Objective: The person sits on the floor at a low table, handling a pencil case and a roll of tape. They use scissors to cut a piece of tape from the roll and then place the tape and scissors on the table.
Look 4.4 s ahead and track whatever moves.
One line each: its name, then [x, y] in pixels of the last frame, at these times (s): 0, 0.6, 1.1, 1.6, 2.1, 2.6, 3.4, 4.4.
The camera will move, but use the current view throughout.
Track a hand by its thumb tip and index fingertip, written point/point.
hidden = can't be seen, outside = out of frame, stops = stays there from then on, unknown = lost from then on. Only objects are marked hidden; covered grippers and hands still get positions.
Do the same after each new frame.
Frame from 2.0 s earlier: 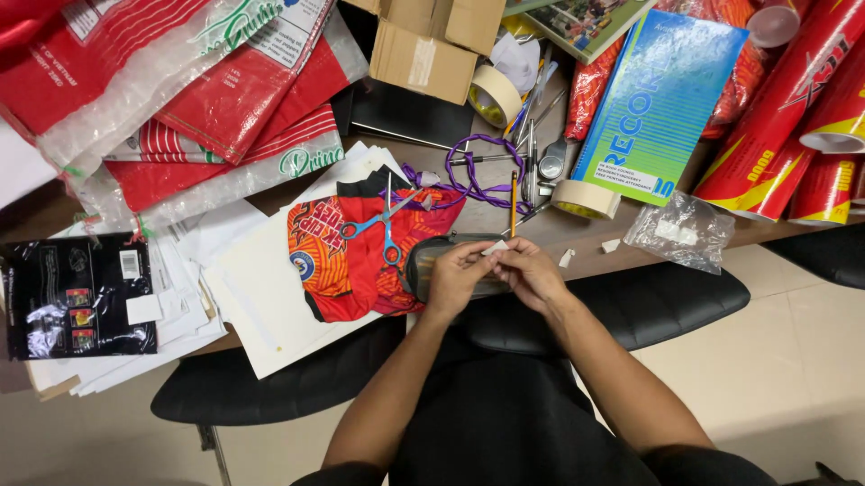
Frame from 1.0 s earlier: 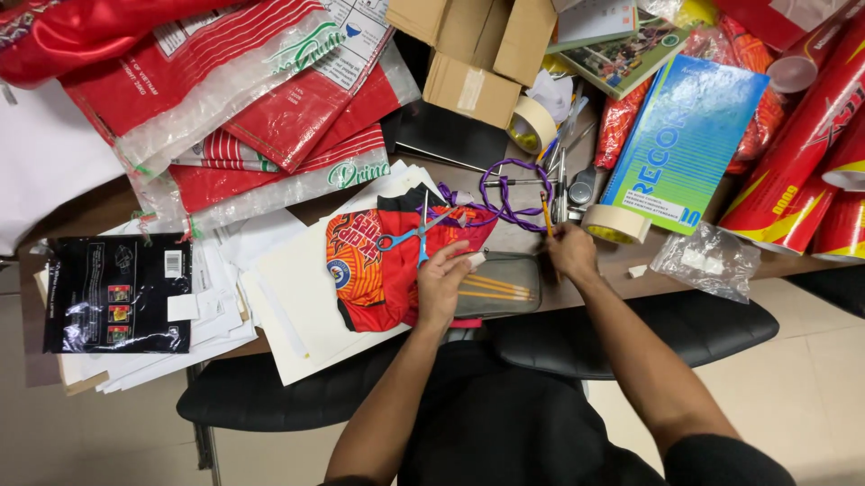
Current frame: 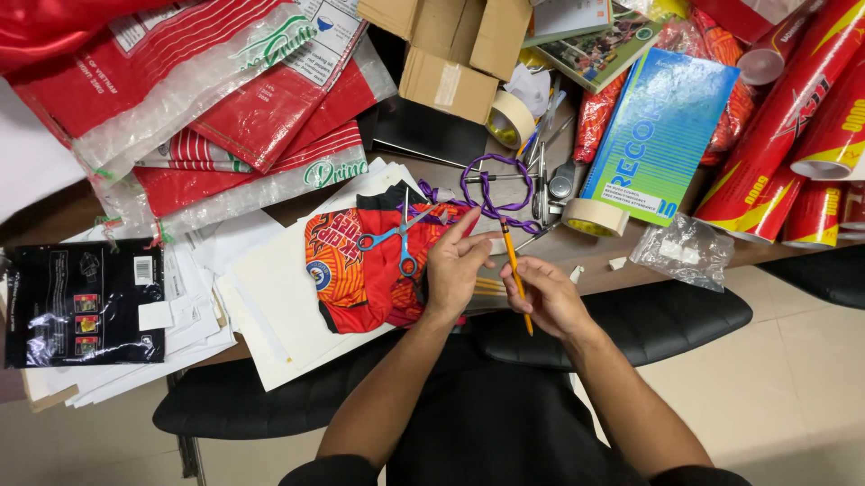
left hand: [487, 241]/[478, 208] [484, 238]/[480, 208] [491, 240]/[485, 210] [491, 241]/[485, 211] [492, 241]/[487, 213] [490, 245]/[482, 210] [491, 253]/[478, 209] [499, 265]/[494, 220]

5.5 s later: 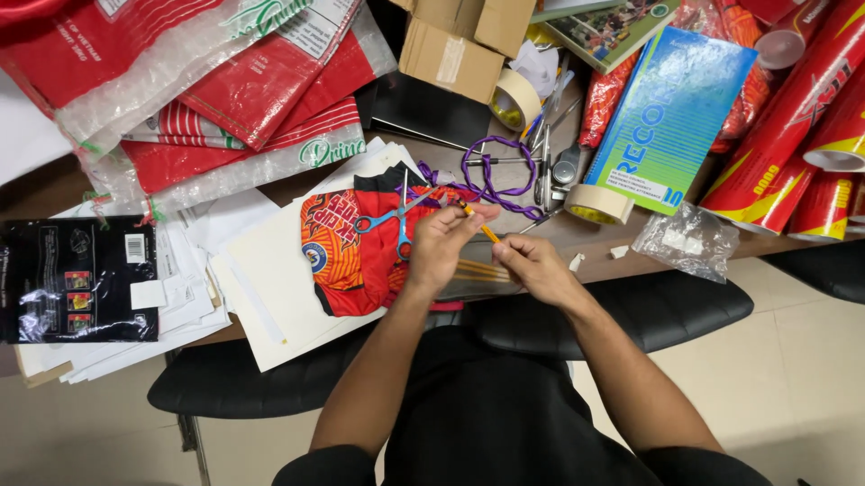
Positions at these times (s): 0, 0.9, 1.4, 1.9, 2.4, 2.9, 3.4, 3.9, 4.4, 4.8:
yellow pencil: [493, 239] [438, 207] [397, 253] [403, 257] [490, 244] hidden hidden hidden hidden hidden
gray mesh pencil case: [476, 273] [476, 273] [476, 273] [495, 273] [488, 252] [489, 258] [489, 268] [493, 260] [487, 250] [454, 246]
left hand: [475, 215]/[487, 210] [420, 259]/[424, 245] [347, 258]/[348, 254] [382, 259]/[384, 252] [495, 252]/[492, 235] [491, 235]/[488, 222] [475, 243]/[475, 233] [465, 247]/[458, 229] [466, 246]/[467, 225] [416, 229]/[413, 215]
right hand: [497, 247]/[498, 264] [430, 230]/[418, 230] [464, 264]/[455, 251] [491, 258]/[478, 249] [516, 243]/[511, 233] [514, 241]/[510, 235] [493, 240]/[491, 235] [475, 257]/[479, 246] [470, 244]/[480, 238] [472, 253]/[469, 231]

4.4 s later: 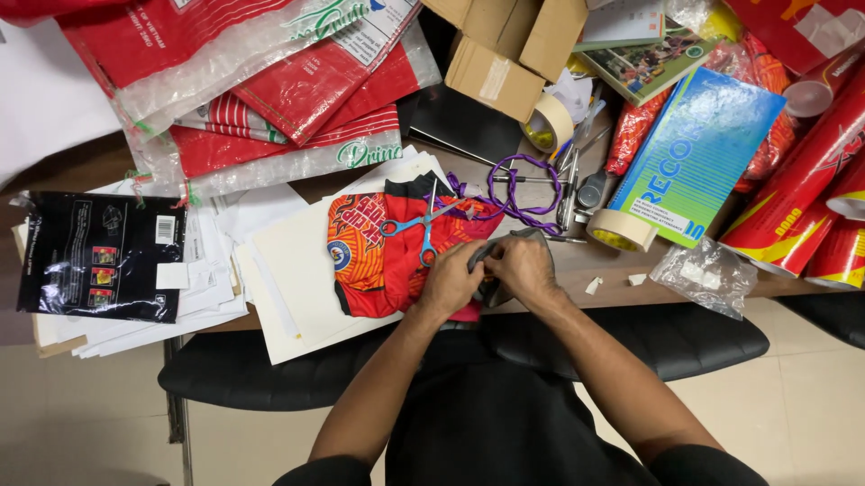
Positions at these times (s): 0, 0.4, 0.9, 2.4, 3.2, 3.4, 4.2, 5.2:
gray mesh pencil case: [503, 266] [470, 260] [476, 259] stops
masking tape roll with barcode label: [622, 231] [622, 231] [612, 234] [646, 275] [659, 293] [652, 289] [662, 292] [619, 260]
left hand: [480, 261]/[483, 240] [432, 241]/[431, 228] [455, 241]/[459, 231] [678, 295]/[676, 257] [696, 314]/[706, 277] [697, 311]/[700, 273] [713, 319]/[715, 276] [681, 289]/[698, 256]
right hand: [484, 260]/[494, 255] [486, 268]/[485, 246] [637, 228]/[657, 248] [686, 276]/[685, 287] [681, 273]/[685, 296] [680, 270]/[676, 293] [701, 285]/[698, 301] [657, 271]/[655, 275]

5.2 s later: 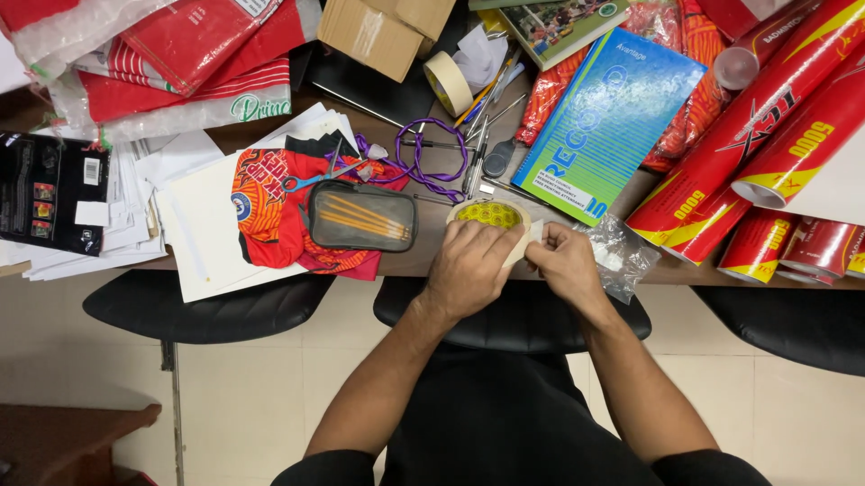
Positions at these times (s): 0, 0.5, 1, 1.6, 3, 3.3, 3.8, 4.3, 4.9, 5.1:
masking tape roll with barcode label: [488, 229] [456, 233] [436, 247] [447, 229] [509, 242] [492, 240] [404, 213] [375, 207] [434, 187] [505, 191]
blue-handled scissors: [327, 175] [327, 175] [327, 175] [327, 175] [327, 175] [341, 181] [334, 183] [311, 185] [336, 253] [416, 295]
left hand: [510, 260]/[520, 226] [457, 247]/[455, 207] [414, 241]/[414, 195] [423, 229]/[419, 205] [469, 230]/[461, 209] [317, 180]/[319, 166] [340, 210]/[328, 172] [304, 206]/[311, 191] [318, 295]/[364, 229] [365, 365]/[438, 295]
right hand: [529, 245]/[529, 249] [501, 245]/[503, 248] [452, 272]/[453, 239] [442, 276]/[461, 244] [489, 273]/[497, 242] [490, 267]/[482, 242] [428, 242]/[412, 206] [400, 232]/[385, 217] [431, 233]/[420, 190] [510, 230]/[489, 185]

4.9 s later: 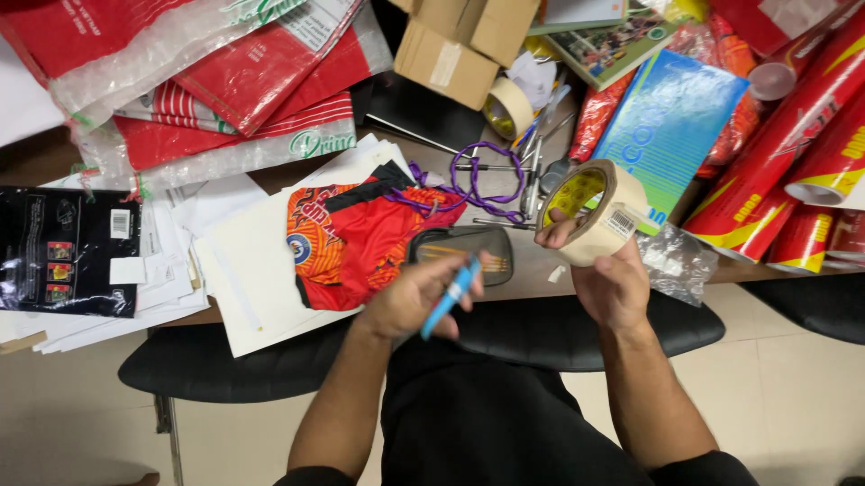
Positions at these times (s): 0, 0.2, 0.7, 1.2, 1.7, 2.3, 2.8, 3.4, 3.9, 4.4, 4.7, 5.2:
masking tape roll with barcode label: [593, 212] [670, 211] [829, 227] [852, 228] [853, 233] outside outside [860, 223] outside outside outside [787, 212]
blue-handled scissors: [459, 283] [571, 319] [694, 332] [726, 335] [753, 340] [754, 342] [752, 339] [729, 335] [727, 330] [752, 325] [758, 321] [729, 308]
left hand: [457, 329]/[482, 257] [547, 396]/[586, 317] [660, 398]/[704, 342] [671, 377]/[738, 351] [705, 393]/[766, 349] [724, 414]/[767, 348] [734, 418]/[769, 345] [717, 403]/[744, 339] [719, 405]/[738, 337] [740, 398]/[754, 329] [742, 396]/[762, 326] [722, 397]/[742, 315]
right hand: [601, 257]/[567, 215] [690, 247]/[641, 206] [823, 286]/[781, 223] [849, 292]/[801, 228] [860, 289]/[816, 235] outside/[823, 243] outside/[825, 239] [864, 286]/[804, 233] outside/[826, 221] outside/[821, 228] outside/[833, 221] [805, 259]/[745, 225]

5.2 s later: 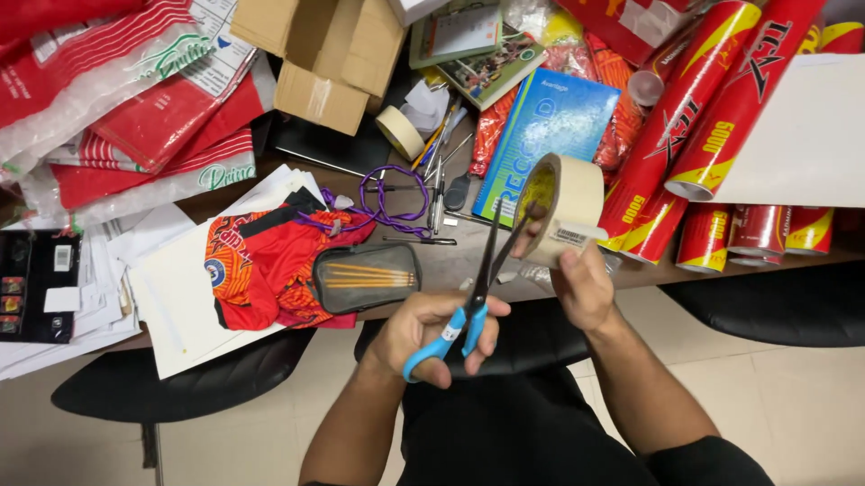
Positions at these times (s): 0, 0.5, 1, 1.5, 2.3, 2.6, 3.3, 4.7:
masking tape roll with barcode label: [560, 209] [583, 193] [557, 207] [556, 224] [551, 236] [548, 231] [539, 251] [532, 250]
blue-handled scissors: [474, 302] [510, 306] [502, 293] [456, 242] [487, 253] [476, 256] [521, 236] [512, 227]
left hand: [444, 388]/[502, 310] [484, 383]/[527, 313] [466, 365]/[528, 303] [503, 267]/[469, 227] [511, 269]/[485, 228] [517, 277]/[485, 231] [512, 266]/[515, 218] [520, 262]/[513, 211]
right hand: [572, 253]/[535, 225] [593, 239]/[553, 203] [555, 266]/[519, 240] [522, 272]/[523, 213] [503, 258]/[504, 223] [521, 266]/[528, 209] [531, 296]/[516, 258] [560, 259]/[528, 248]

